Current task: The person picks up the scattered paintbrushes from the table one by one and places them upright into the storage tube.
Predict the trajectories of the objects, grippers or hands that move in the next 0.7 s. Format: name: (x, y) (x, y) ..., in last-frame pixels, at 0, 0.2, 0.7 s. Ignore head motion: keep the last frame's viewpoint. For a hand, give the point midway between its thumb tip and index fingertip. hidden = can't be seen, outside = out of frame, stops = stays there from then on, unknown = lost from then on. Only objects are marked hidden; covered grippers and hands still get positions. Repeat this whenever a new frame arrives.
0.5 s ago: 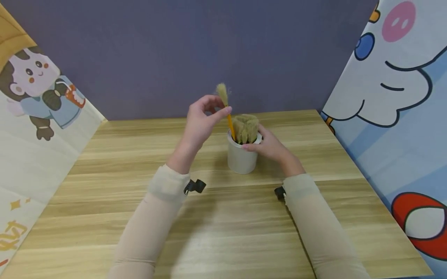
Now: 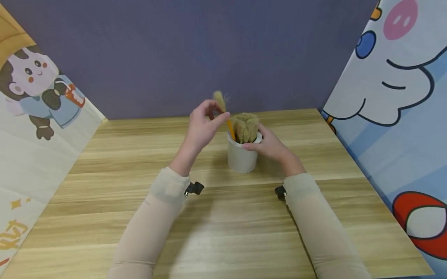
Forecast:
orange-handled paintbrush: (227, 119) (224, 121) (235, 134)
left hand: (227, 110) (225, 113) (236, 133)

